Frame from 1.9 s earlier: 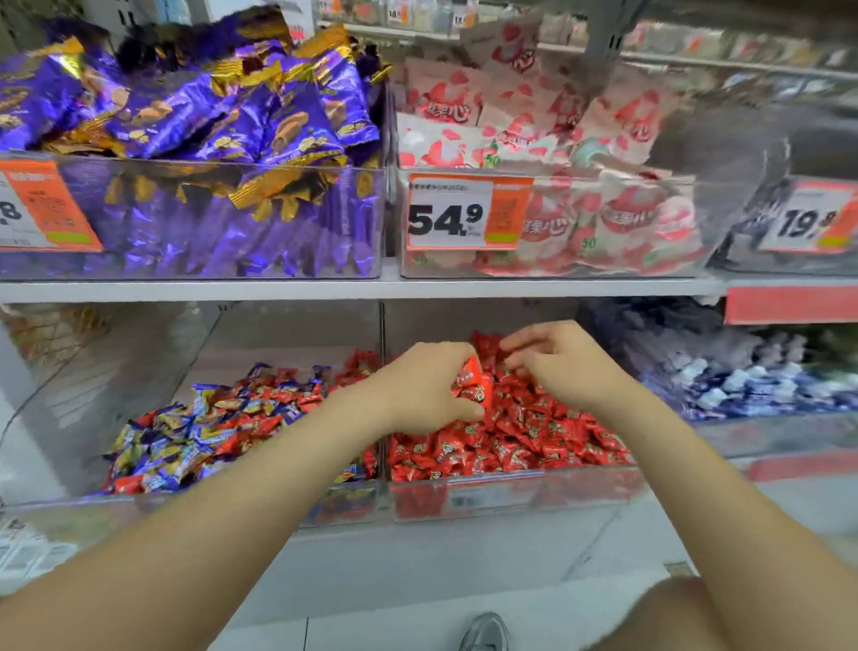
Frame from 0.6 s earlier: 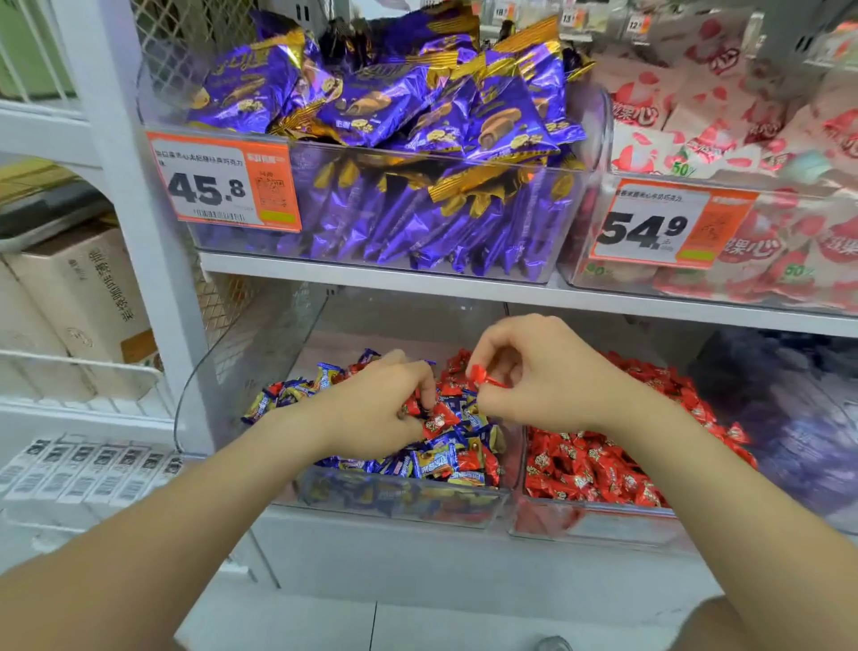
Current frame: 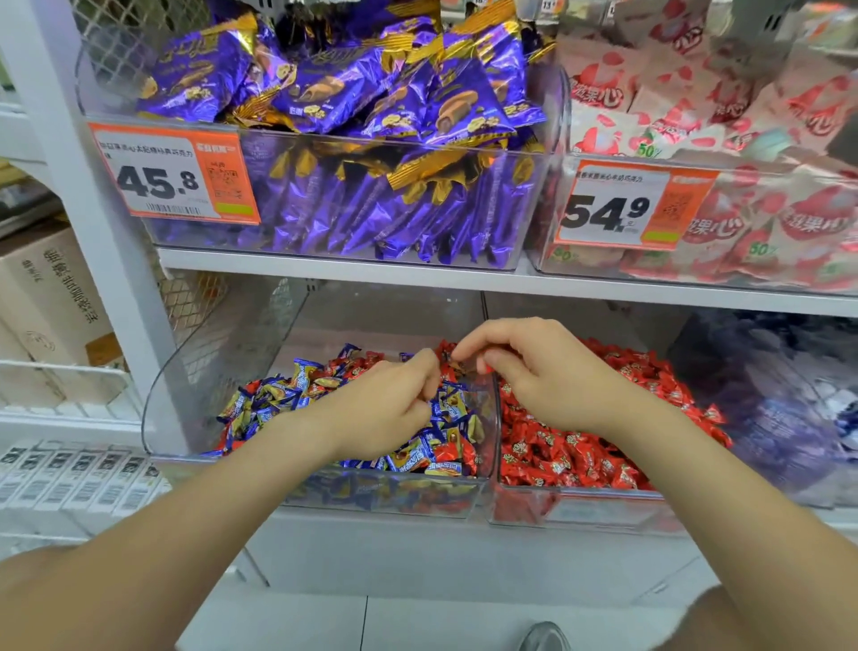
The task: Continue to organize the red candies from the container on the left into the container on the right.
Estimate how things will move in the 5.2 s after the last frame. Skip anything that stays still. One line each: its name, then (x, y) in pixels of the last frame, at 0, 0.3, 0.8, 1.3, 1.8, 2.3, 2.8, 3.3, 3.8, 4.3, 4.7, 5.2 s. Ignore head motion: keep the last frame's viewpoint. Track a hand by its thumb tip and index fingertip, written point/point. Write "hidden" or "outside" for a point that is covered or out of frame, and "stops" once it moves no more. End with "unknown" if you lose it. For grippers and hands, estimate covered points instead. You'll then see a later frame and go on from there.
red wrapped candy: (433, 427) (442, 434) (426, 396) (424, 346) hidden hidden hidden hidden hidden hidden hidden hidden
handful of red candies: hidden hidden hidden hidden hidden hidden hidden (343, 410) (345, 402) (346, 394) stops
left hand: (418, 402)/(425, 399) (459, 456)/(472, 428) (431, 404)/(409, 411) (404, 347)/(415, 371) (548, 393)/(599, 368) (426, 371)/(456, 378) (326, 433)/(348, 401) (339, 431)/(346, 403) (370, 370)/(350, 385) (360, 409)/(356, 396) (314, 358)/(340, 376) (345, 394)/(331, 393)
right hand: (492, 352)/(455, 357) (512, 352)/(468, 356) (490, 375)/(461, 387) (410, 354)/(411, 344) (625, 381)/(581, 372) (516, 366)/(482, 371) (407, 408)/(384, 377) (395, 364)/(389, 363) (408, 379)/(395, 386) (382, 335)/(399, 372) (355, 360)/(371, 358) (378, 340)/(394, 357)

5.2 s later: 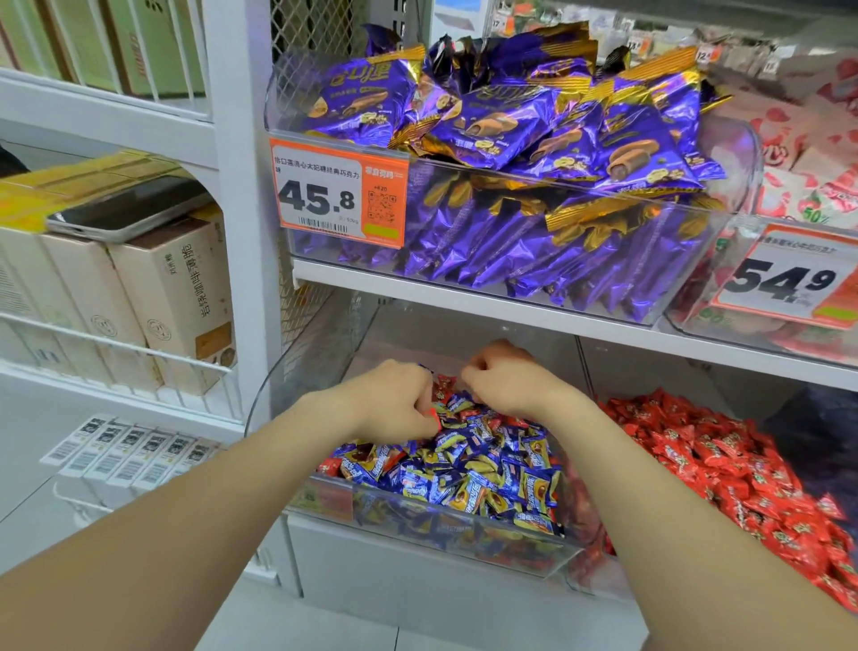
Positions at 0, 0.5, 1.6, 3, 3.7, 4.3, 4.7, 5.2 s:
handful of red candies: hidden hidden hidden (444, 393) (426, 403) (465, 385) (416, 397) (425, 405)
handful of red candies: (432, 416) hidden (383, 402) (398, 379) (391, 384) (393, 381) hidden hidden
left hand: (430, 422)/(414, 418) (416, 364)/(378, 390) (399, 421)/(387, 426) (401, 386)/(389, 397) (388, 379)/(382, 382) (403, 396)/(378, 394) (389, 366)/(376, 384) (402, 408)/(395, 385)
right hand: (465, 370)/(478, 389) (416, 400)/(431, 398) (426, 431)/(451, 434) (445, 388)/(451, 394) (423, 424)/(404, 398) (443, 390)/(453, 399) (392, 411)/(399, 405) (415, 424)/(427, 401)

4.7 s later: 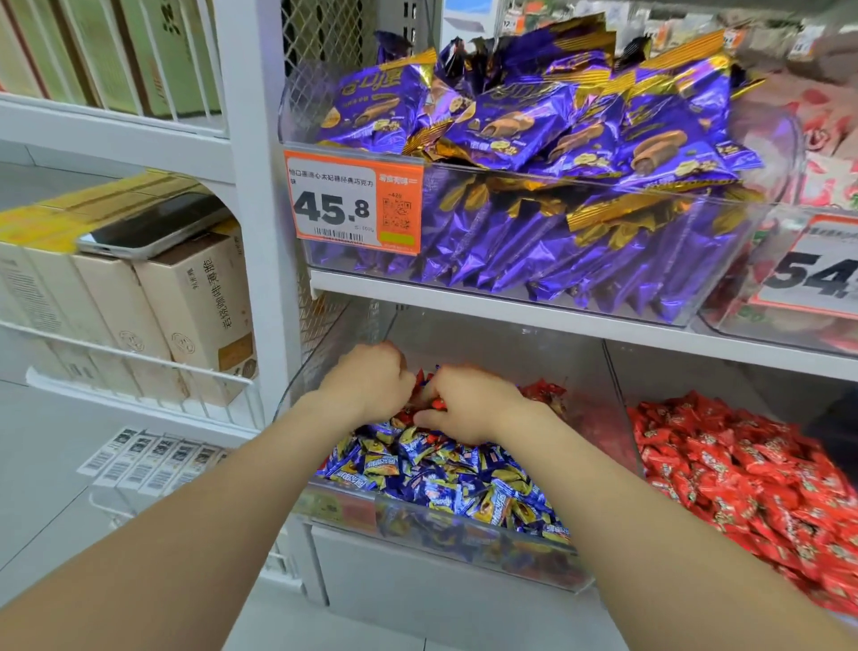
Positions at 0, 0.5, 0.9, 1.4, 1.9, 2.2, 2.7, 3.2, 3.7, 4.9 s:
handful of red candies: (437, 404) (446, 412) (468, 398) (543, 414) hidden hidden hidden hidden hidden hidden
handful of red candies: hidden hidden hidden (465, 417) (690, 418) hidden hidden hidden hidden hidden
left hand: (409, 373)/(396, 391) (423, 415)/(415, 391) (426, 381)/(410, 384) (488, 389)/(495, 394) (736, 419)/(738, 430) (808, 445)/(778, 435) (572, 404)/(587, 426) (382, 469)/(346, 449) (410, 466)/(421, 397) (407, 441)/(414, 425)
right hand: (413, 419)/(419, 413) (436, 432)/(448, 408) (461, 378)/(473, 389) (538, 389)/(515, 397) (760, 474)/(717, 448) (832, 447)/(776, 427) (655, 416)/(619, 423) (465, 509)/(448, 456) (457, 443)/(441, 389) (455, 411)/(479, 418)

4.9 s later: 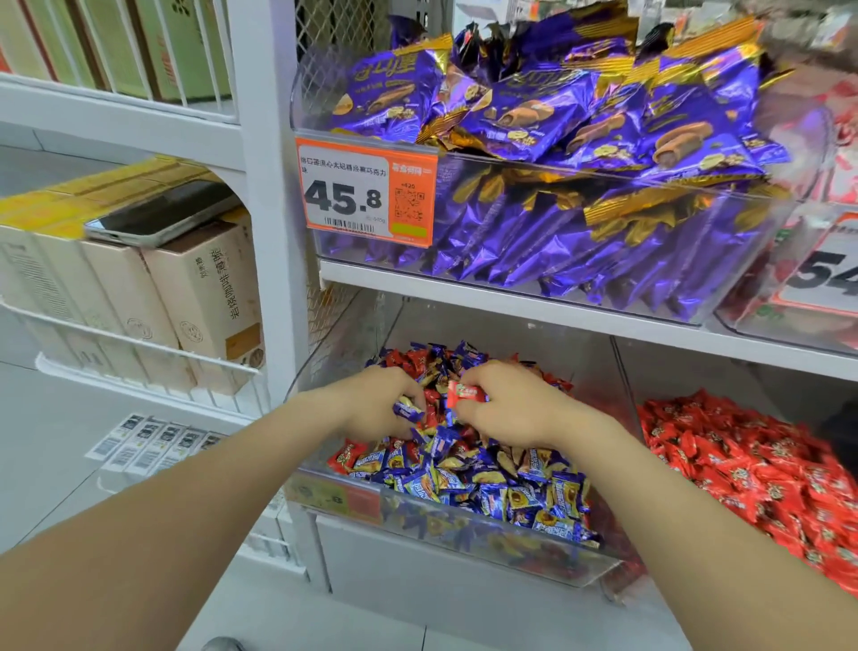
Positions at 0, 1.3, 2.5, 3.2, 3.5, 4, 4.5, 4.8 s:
handful of red candies: (464, 395) hidden hidden (488, 395) (461, 429) (465, 413) (500, 404) (514, 408)
handful of red candies: hidden hidden (411, 403) (404, 396) (395, 394) (420, 374) (426, 373) (434, 373)
left hand: (412, 434)/(420, 418) (428, 367)/(398, 397) (403, 392)/(404, 396) (440, 394)/(424, 379) (453, 369)/(437, 376) (420, 384)/(432, 384) (427, 383)/(407, 396) (454, 388)/(424, 412)
right hand: (461, 405)/(485, 412) (450, 416)/(480, 428) (446, 438)/(463, 441) (468, 396)/(477, 419) (437, 445)/(454, 446) (459, 395)/(498, 413) (468, 364)/(509, 414) (512, 377)/(506, 409)

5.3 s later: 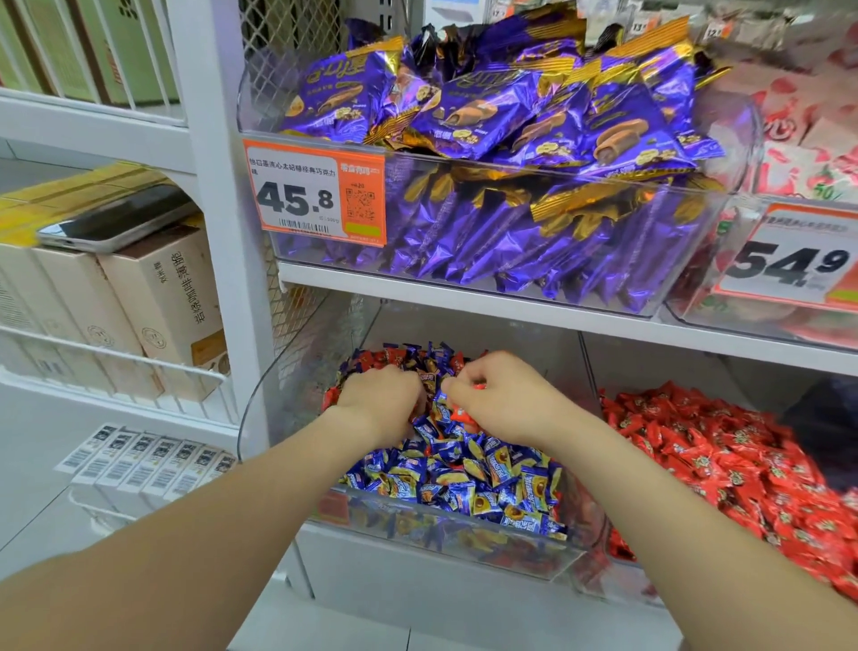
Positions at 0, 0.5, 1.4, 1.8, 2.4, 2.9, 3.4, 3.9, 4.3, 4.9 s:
handful of red candies: (465, 417) (494, 414) hidden hidden hidden hidden hidden hidden hidden hidden
handful of red candies: (419, 372) (438, 371) (731, 445) hidden hidden hidden hidden hidden hidden hidden
left hand: (414, 428)/(416, 405) (481, 390)/(474, 384) (761, 470)/(741, 436) (714, 454)/(707, 451) (369, 444)/(346, 467) (392, 514)/(383, 456) (371, 425)/(406, 380) (452, 505)/(463, 476) (431, 486)/(426, 470) (424, 423)/(428, 417)
right hand: (445, 377)/(470, 418) (469, 364)/(469, 403) (709, 548)/(690, 434) (731, 458)/(700, 447) (537, 471)/(527, 474) (439, 520)/(446, 454) (490, 405)/(465, 368) (546, 501)/(527, 497) (536, 494)/(519, 494) (473, 507)/(487, 500)

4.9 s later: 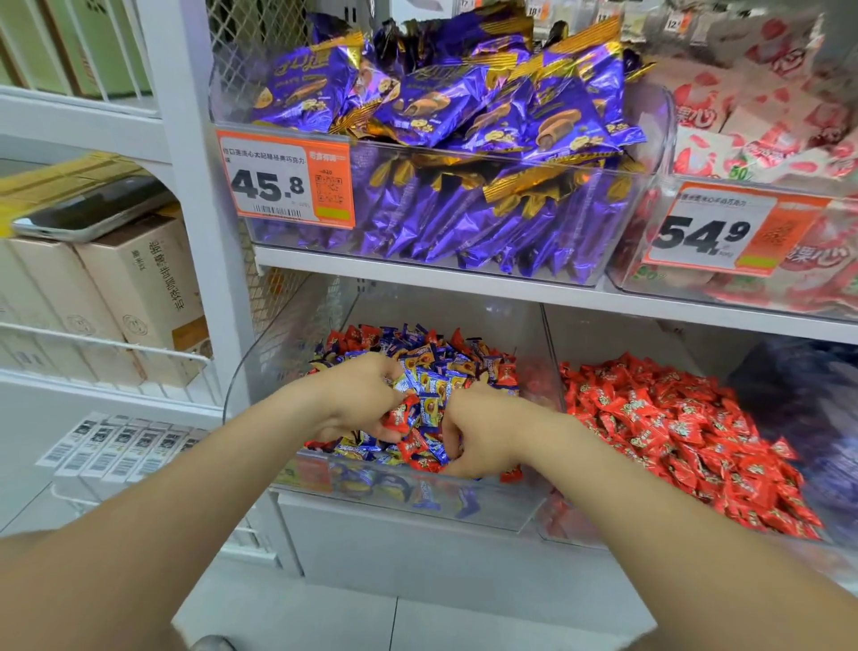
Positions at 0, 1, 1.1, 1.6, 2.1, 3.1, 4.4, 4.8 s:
handful of red candies: (395, 420) (407, 431) (407, 426) (405, 401) hidden hidden (461, 387) (587, 387)
handful of red candies: hidden hidden hidden (455, 416) (447, 423) hidden (557, 380) (599, 403)
left hand: (399, 397)/(404, 392) (421, 460)/(422, 439) (412, 461)/(415, 446) (400, 378)/(368, 392) (405, 421)/(404, 397) (426, 432)/(410, 423) (480, 380)/(473, 393) (626, 395)/(616, 408)
right hand: (447, 470)/(460, 464) (450, 458)/(431, 455) (445, 465)/(422, 460) (455, 384)/(482, 411) (444, 441)/(463, 414) (456, 403)/(462, 406) (532, 345)/(552, 379) (596, 431)/(584, 399)

